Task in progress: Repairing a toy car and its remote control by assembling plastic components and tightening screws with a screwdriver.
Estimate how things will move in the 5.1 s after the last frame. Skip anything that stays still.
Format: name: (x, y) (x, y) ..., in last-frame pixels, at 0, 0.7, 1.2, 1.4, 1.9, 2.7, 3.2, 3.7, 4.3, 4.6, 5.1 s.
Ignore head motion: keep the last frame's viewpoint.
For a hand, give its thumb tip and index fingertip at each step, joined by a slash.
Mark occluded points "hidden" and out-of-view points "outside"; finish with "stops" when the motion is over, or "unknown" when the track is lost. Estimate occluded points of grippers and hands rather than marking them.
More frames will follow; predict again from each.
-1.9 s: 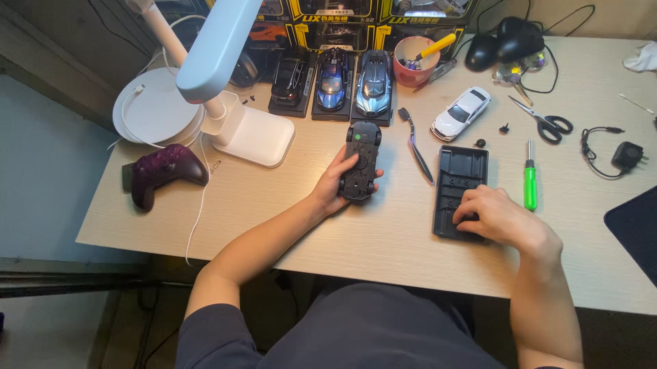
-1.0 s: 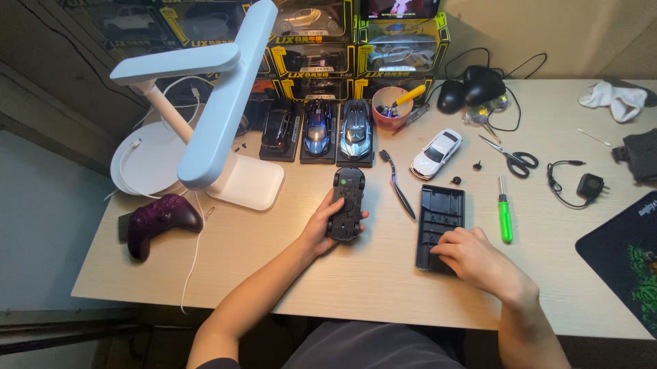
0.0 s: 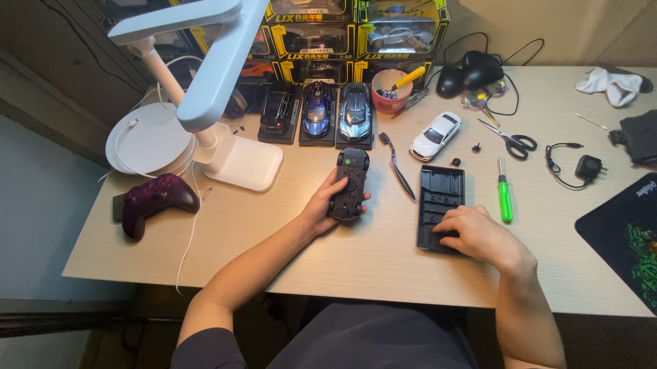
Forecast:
right hand: (439, 243)/(440, 237) (442, 241)/(435, 235) (439, 235)/(434, 226) (452, 225)/(448, 217) (444, 245)/(435, 237) (432, 246)/(436, 246) (431, 223)/(433, 223) (380, 183)/(376, 180) (378, 155)/(375, 150) (370, 159)/(370, 153) (371, 162)/(370, 153)

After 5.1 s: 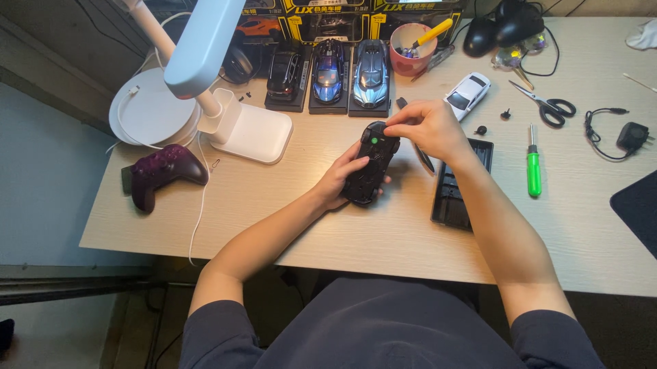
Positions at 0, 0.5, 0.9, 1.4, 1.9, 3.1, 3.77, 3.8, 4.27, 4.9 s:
dark toy car with green sticker: (371, 164) (365, 156) (361, 154) (361, 155) (375, 164) (377, 171) (364, 157) stops
left hand: (369, 159)/(377, 134) (351, 140)/(372, 138) (349, 146)/(364, 136) (358, 148)/(363, 128) (376, 185)/(374, 133) (376, 190)/(382, 141) (364, 164)/(370, 141) stops
right hand: (386, 131)/(385, 121) (401, 123)/(397, 113) (369, 173)/(363, 173) (374, 152)/(374, 149) (392, 133)/(392, 123) (398, 141)/(391, 128) (528, 137)/(538, 142) (529, 148)/(540, 152) (529, 166)/(535, 164) (539, 165)/(543, 163)

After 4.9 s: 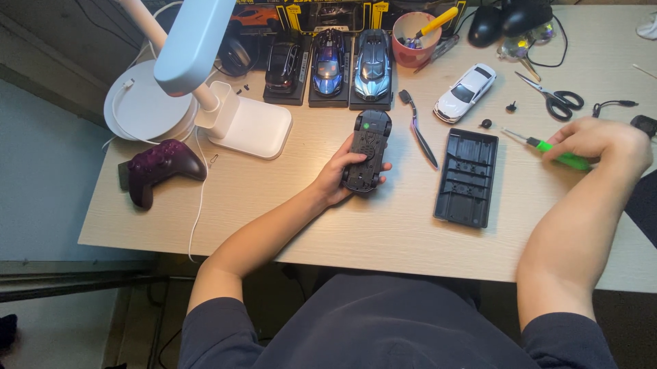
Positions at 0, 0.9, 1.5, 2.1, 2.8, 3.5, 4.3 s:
dark toy car with green sticker: (366, 152) (370, 153) (373, 159) (372, 157) (373, 158) (374, 160) (379, 166)
green-handled screwdriver: (549, 150) (501, 128) (428, 94) (424, 96) (425, 94) (424, 97) (423, 116)
left hand: (368, 158)/(373, 136) (370, 160)/(380, 137) (374, 160)/(382, 144) (373, 159)/(381, 142) (373, 160)/(382, 143) (375, 161)/(383, 142) (380, 168)/(384, 135)

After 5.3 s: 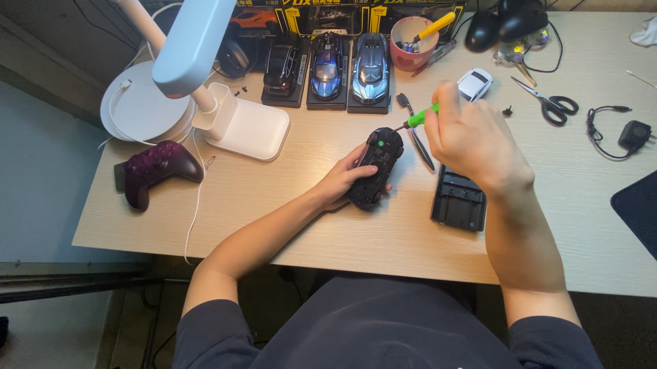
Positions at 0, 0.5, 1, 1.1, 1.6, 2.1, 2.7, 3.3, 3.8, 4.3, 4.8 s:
right hand: (425, 112)/(441, 103) (419, 109)/(449, 112) (421, 114)/(441, 104) (426, 110)/(443, 104) (419, 112)/(442, 107) (418, 109)/(450, 109) (419, 104)/(453, 111) (417, 104)/(453, 111) (415, 105)/(448, 108) (416, 101)/(447, 107) (418, 111)/(449, 112)

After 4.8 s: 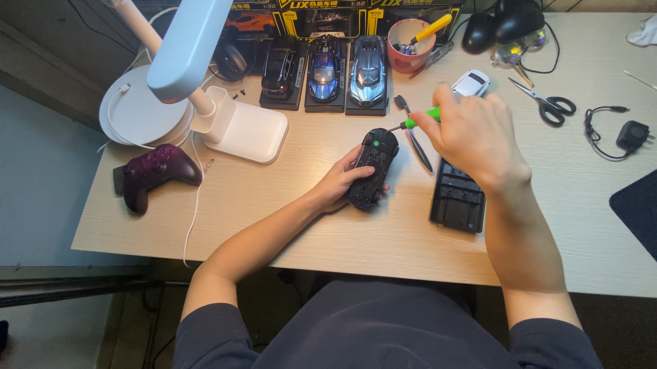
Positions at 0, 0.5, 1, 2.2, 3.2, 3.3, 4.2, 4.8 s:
green-handled screwdriver: (419, 119) (418, 120) (416, 118) (398, 145) (387, 145) (386, 145) (381, 155) (384, 152)
right hand: (416, 112)/(446, 112) (413, 113)/(443, 110) (413, 114)/(434, 109) (410, 151)/(411, 131) (393, 144)/(394, 134) (393, 143)/(394, 134) (380, 161)/(395, 152) (390, 144)/(400, 144)

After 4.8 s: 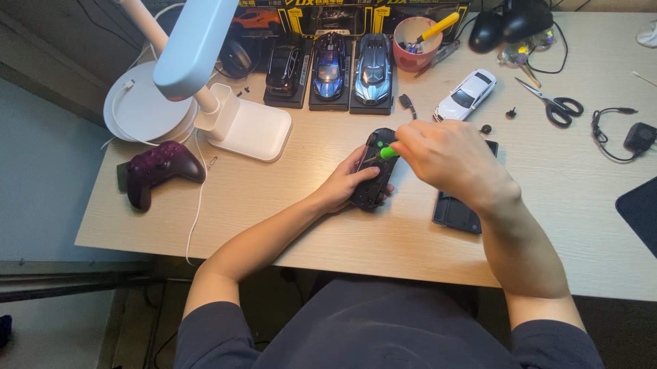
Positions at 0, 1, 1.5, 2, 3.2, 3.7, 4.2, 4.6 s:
right hand: (395, 143)/(406, 143) (382, 157)/(410, 155) (373, 152)/(403, 145) (384, 146)/(400, 143) (385, 152)/(399, 136) (375, 148)/(386, 132) (379, 152)/(408, 153) (381, 152)/(411, 151)

